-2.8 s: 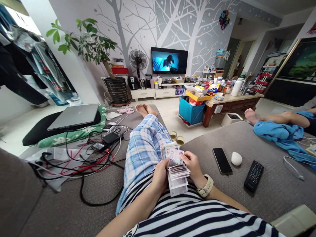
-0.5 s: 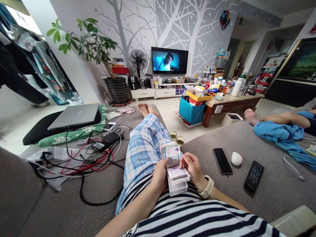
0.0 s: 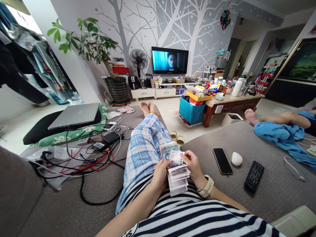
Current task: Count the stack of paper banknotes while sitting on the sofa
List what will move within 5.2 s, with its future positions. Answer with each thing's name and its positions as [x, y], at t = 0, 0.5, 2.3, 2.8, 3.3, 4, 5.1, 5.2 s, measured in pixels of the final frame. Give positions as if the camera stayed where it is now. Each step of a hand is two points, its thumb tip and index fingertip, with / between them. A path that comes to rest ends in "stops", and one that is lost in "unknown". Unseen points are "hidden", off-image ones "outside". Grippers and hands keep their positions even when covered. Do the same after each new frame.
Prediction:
stack of paper banknotes: [175, 168] [175, 168] [175, 152] [175, 155] stops
right hand: [180, 155]/[184, 159] [181, 155]/[184, 162] [179, 142]/[179, 144] [180, 147]/[180, 150] stops

